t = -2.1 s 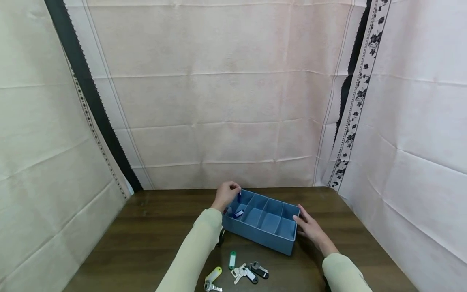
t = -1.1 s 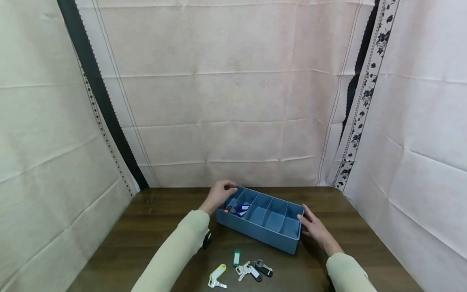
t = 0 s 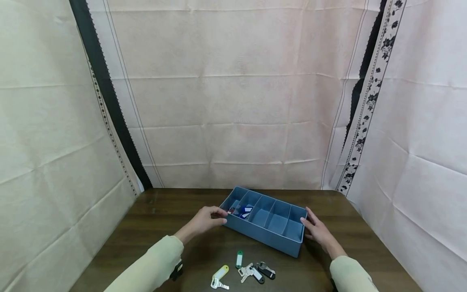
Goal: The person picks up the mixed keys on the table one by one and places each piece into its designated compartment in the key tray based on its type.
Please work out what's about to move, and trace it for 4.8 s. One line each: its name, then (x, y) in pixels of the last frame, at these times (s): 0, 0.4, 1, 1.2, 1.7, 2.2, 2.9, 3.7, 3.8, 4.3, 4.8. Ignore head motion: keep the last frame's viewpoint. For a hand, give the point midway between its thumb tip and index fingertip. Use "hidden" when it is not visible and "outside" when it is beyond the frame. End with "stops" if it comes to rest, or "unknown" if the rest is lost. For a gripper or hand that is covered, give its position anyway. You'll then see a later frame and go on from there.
key with yellow tag: (220, 277) (220, 277) (220, 277) (220, 277) (220, 277) (220, 277) (221, 276) (223, 262) (221, 258) (221, 244) (225, 237)
left hand: (225, 217) (221, 230) (214, 254) (214, 262) (213, 273) (213, 278) (214, 276) (218, 258) (218, 254) (221, 237) (225, 228)

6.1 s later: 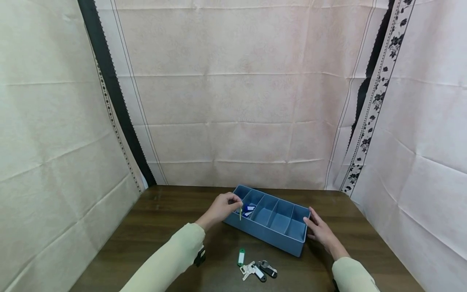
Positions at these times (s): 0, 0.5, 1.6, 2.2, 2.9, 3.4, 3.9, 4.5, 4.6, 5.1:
key with yellow tag: (241, 213) (247, 203) (261, 196) (266, 210) stops
left hand: (240, 204) (246, 195) (261, 188) (266, 189) (258, 188) (253, 192) (247, 200) (240, 215) (240, 219) (241, 244)

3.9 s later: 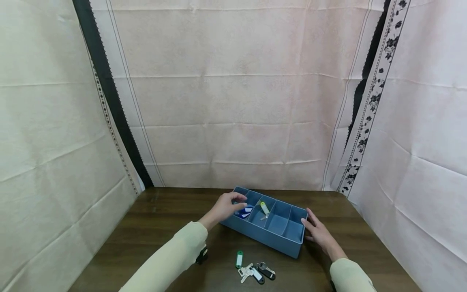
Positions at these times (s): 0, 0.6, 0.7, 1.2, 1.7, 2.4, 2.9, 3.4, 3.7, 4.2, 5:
key with green tag: (239, 262) (239, 262) (239, 262) (239, 262) (239, 262) (239, 264) (241, 262) (241, 264) (240, 260) (238, 253) (242, 236)
left hand: (245, 202) (238, 216) (238, 221) (239, 246) (238, 262) (238, 267) (238, 268) (238, 263) (238, 256) (238, 244) (241, 229)

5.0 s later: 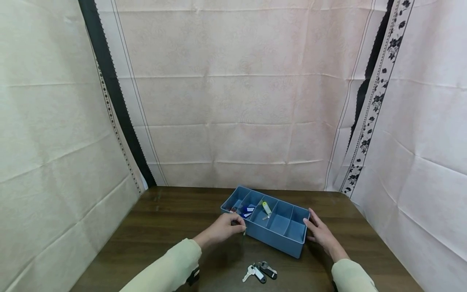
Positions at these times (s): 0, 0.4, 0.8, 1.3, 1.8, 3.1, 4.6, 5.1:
key with green tag: (244, 235) (247, 225) (253, 216) (260, 207) (260, 203) (257, 196) (278, 205) (278, 226)
left hand: (244, 228) (246, 218) (251, 208) (257, 199) (257, 197) (255, 189) (278, 197) (281, 200)

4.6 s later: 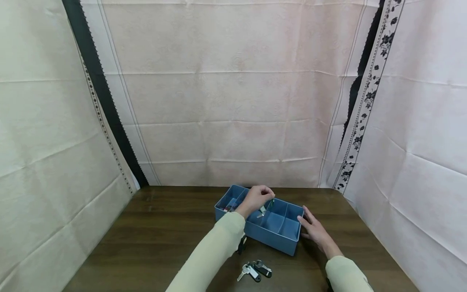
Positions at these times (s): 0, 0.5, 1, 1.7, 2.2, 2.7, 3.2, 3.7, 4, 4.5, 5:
key with green tag: (272, 204) (272, 226) stops
left hand: (272, 196) (275, 198) (270, 196) (256, 201) (251, 210) (247, 232) (245, 253) (247, 262) (247, 264) (246, 265) (245, 258)

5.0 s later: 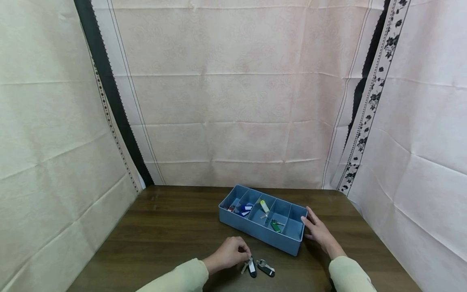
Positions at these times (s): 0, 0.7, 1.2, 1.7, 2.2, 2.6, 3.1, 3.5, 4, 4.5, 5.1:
key with black tag: (250, 267) (256, 237) (269, 224) (280, 218) (286, 214) (292, 216) (293, 234) stops
left hand: (249, 257) (255, 231) (268, 217) (278, 209) (286, 205) (292, 207) (290, 205) (287, 205) (280, 209) (270, 215) (259, 234)

